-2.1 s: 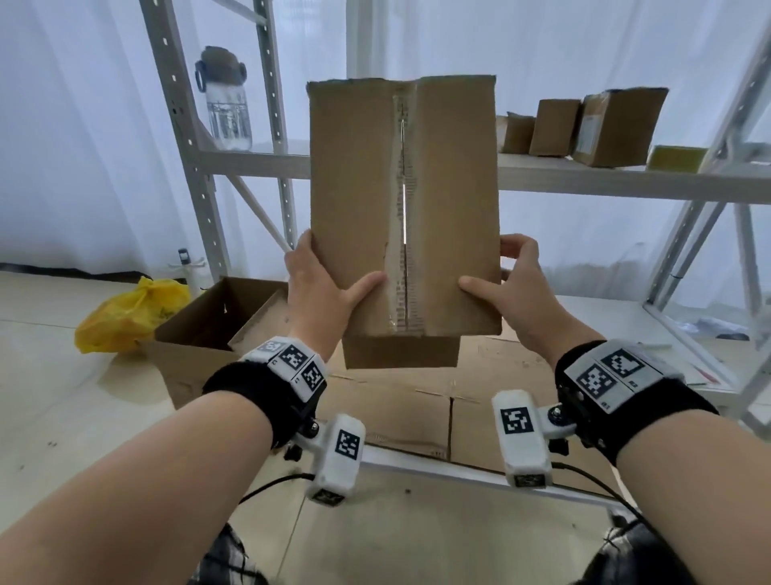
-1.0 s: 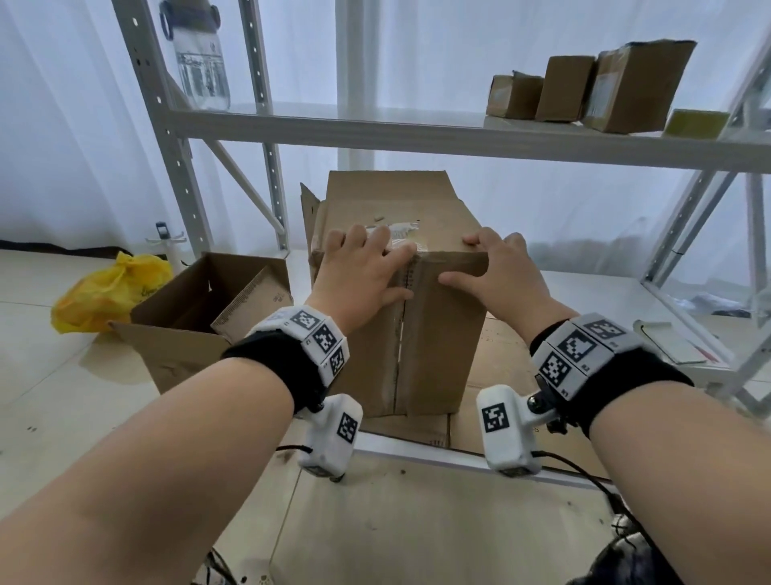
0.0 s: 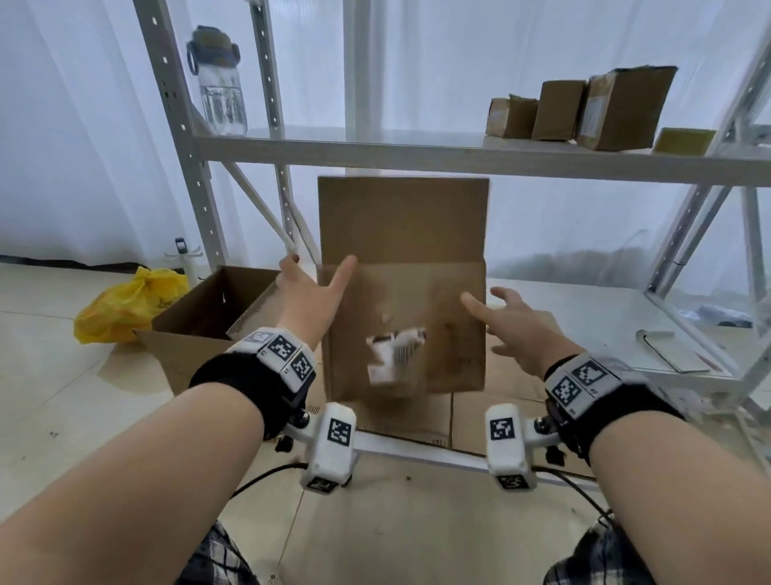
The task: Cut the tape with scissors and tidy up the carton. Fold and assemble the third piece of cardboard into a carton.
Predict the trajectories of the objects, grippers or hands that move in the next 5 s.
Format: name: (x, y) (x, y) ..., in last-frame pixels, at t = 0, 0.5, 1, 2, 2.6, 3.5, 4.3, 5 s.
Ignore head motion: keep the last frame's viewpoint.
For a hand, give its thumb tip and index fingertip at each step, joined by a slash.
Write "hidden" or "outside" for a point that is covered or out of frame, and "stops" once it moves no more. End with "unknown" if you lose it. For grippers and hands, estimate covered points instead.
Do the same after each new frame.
small brown carton with torn white label: (404, 296) (398, 329) (390, 331) (368, 266) (338, 232) (301, 271) (294, 256) (294, 256)
left hand: (354, 255)/(303, 258) (368, 282)/(357, 256) (350, 313)/(323, 290) (323, 234)/(314, 231) (298, 232)/(296, 226) (286, 253)/(273, 239) (419, 286)/(406, 270) (478, 390)/(466, 366)
right hand: (460, 296)/(483, 291) (432, 276)/(433, 236) (402, 318)/(425, 297) (401, 236)/(408, 235) (371, 239)/(369, 242) (312, 258)/(316, 254) (473, 306)/(480, 301) (557, 385)/(570, 397)

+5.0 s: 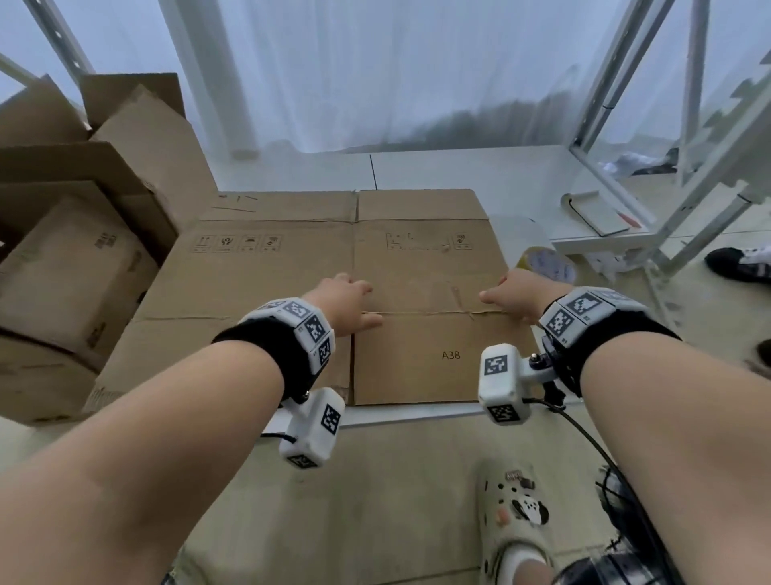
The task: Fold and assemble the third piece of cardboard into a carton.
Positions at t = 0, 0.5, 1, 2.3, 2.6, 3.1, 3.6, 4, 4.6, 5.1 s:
large brown carton marked A38: (343, 283) (336, 287) (321, 277) (328, 267) (323, 258) (276, 252) (237, 237) (206, 163) outside (100, 83)
left hand: (384, 318)/(368, 285) (395, 347)/(374, 296) (387, 361)/(379, 276) (274, 234)/(305, 232) (267, 196)/(297, 198) (269, 192)/(253, 124) (163, 220)/(140, 159) (194, 155)/(122, 53) outside unknown
right hand: (481, 294)/(496, 303) (487, 312)/(510, 298) (464, 237)/(489, 233) (457, 213)/(466, 213) (411, 243)/(449, 242) (419, 186)/(401, 186) (427, 172)/(407, 152) (403, 87)/(411, 95) outside outside

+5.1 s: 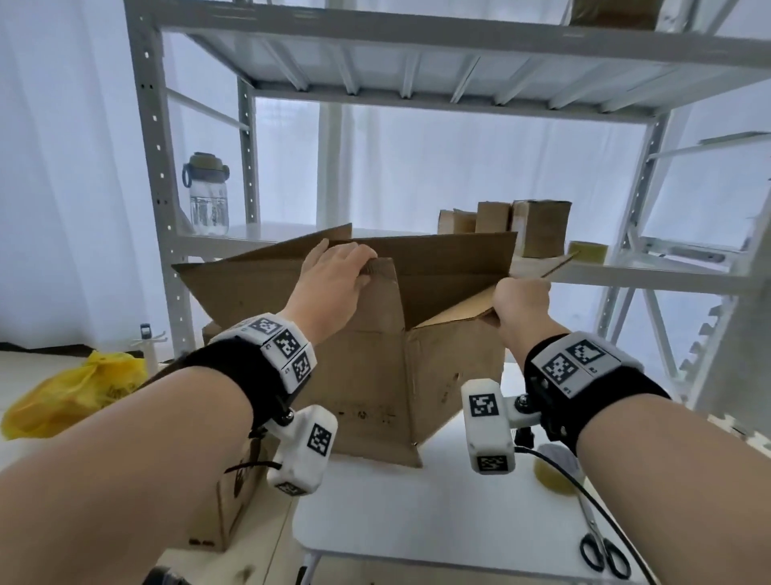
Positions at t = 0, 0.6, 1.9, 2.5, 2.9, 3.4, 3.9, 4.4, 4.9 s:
large brown carton marked A38: (373, 344) (386, 369) (384, 364) (392, 351) (390, 362) (389, 367) (383, 366) (368, 370) (382, 374)
left hand: (360, 270)/(372, 252) (391, 294)/(382, 235) (373, 298)/(334, 307) (411, 258)/(412, 257) (360, 244)/(348, 251) (383, 288)/(353, 234) (397, 340)/(378, 334) (329, 294)/(320, 275) (314, 269)/(319, 235)
right hand: (499, 293)/(516, 283) (482, 299)/(477, 301) (437, 267)/(453, 285) (443, 224)/(463, 243) (470, 229)/(514, 265) (440, 287)/(485, 270) (434, 323)/(465, 273) (435, 319)/(469, 277) (441, 324)/(472, 281)

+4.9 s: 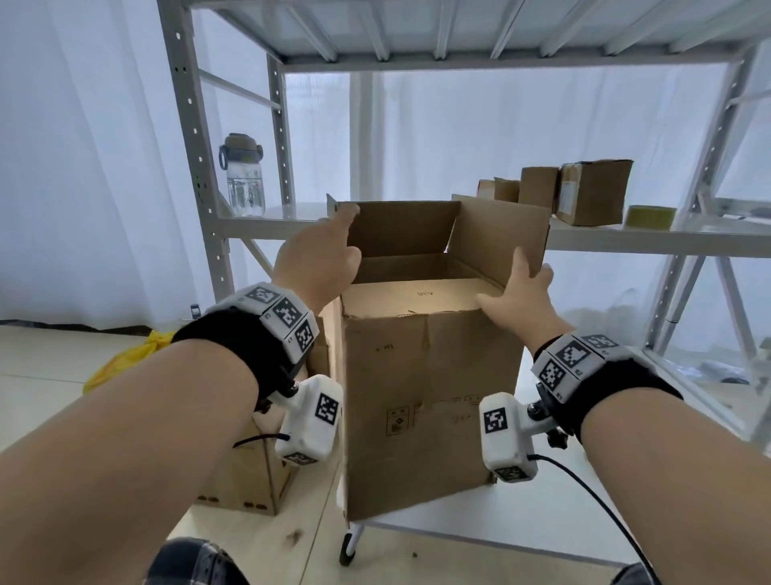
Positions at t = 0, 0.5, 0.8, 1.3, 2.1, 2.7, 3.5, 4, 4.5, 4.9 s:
large brown carton marked A38: (422, 350) (436, 351) (422, 350) (437, 344) (436, 353) (429, 383) (412, 409) (407, 411) (406, 407) (400, 409)
left hand: (349, 241)/(353, 205) (455, 233)/(451, 223) (417, 251)/(415, 205) (371, 286)/(325, 233) (361, 288)/(352, 286) (423, 316)/(416, 313) (421, 373)/(409, 335) (419, 391)/(416, 376) (406, 383)/(402, 365) (376, 369)/(375, 365)
right hand: (484, 297)/(518, 250) (431, 310)/(431, 290) (457, 297)/(453, 306) (549, 305)/(543, 302) (490, 301)/(549, 297) (502, 232)/(495, 270) (531, 365)/(527, 358) (526, 368)/(524, 359) (495, 310)/(492, 313) (468, 306)/(498, 285)

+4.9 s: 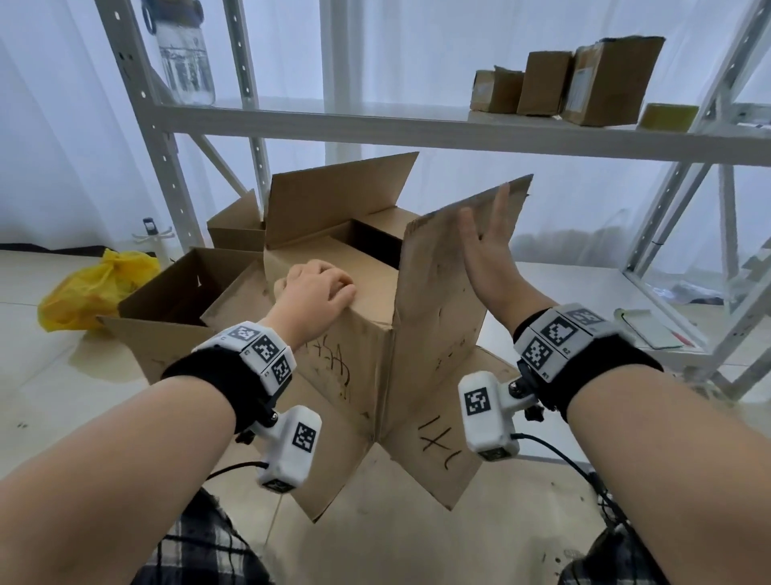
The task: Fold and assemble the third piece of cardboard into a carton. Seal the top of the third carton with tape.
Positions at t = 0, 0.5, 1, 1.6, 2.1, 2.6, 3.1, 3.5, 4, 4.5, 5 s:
large brown carton marked A38: (379, 326) (372, 327) (373, 327) (381, 334) (386, 329) (384, 337) (421, 338) (417, 338) (413, 338) (372, 311) (372, 311)
left hand: (354, 284)/(352, 280) (314, 281)/(318, 280) (312, 219)/(256, 172) (361, 279)/(341, 274) (357, 269)/(340, 268) (341, 271)/(313, 261) (389, 254)/(363, 238) (389, 259)/(366, 252) (448, 270)/(425, 253) (589, 307)/(574, 296) (584, 296)/(569, 297)
right hand: (462, 207)/(498, 184) (395, 279)/(409, 265) (386, 281)/(409, 272) (396, 277)/(405, 268) (447, 250)/(480, 242) (440, 253)/(475, 268) (494, 261)/(529, 271) (480, 265)/(503, 239) (488, 263)/(496, 254) (589, 344)/(589, 349) (585, 356)/(574, 354)

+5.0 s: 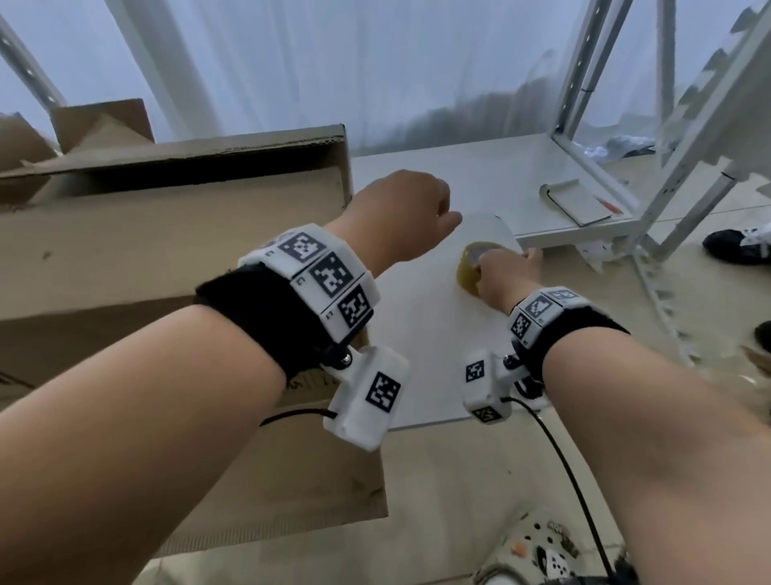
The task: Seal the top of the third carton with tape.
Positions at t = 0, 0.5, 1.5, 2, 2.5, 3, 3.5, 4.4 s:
large brown carton marked A38: (181, 283) (181, 283) (244, 313) (247, 318) (242, 337) (209, 355) (264, 327) (281, 328)
roll of yellowish packing tape: (479, 268) (410, 124) (184, 171) (179, 198) (152, 217) (7, 236) (208, 193) (157, 177)
left hand: (455, 201)/(441, 204) (405, 152)/(415, 139) (78, 248)/(44, 209) (75, 237)/(56, 201) (36, 265)/(23, 239) (0, 314)/outside (57, 237)/(68, 214) (77, 224)/(111, 220)
right hand: (486, 272)/(476, 269) (404, 149)/(405, 152) (191, 206)/(194, 183) (182, 229)/(202, 203) (148, 247)/(171, 234) (71, 256)/(59, 257) (204, 164)/(249, 134) (203, 150)/(182, 130)

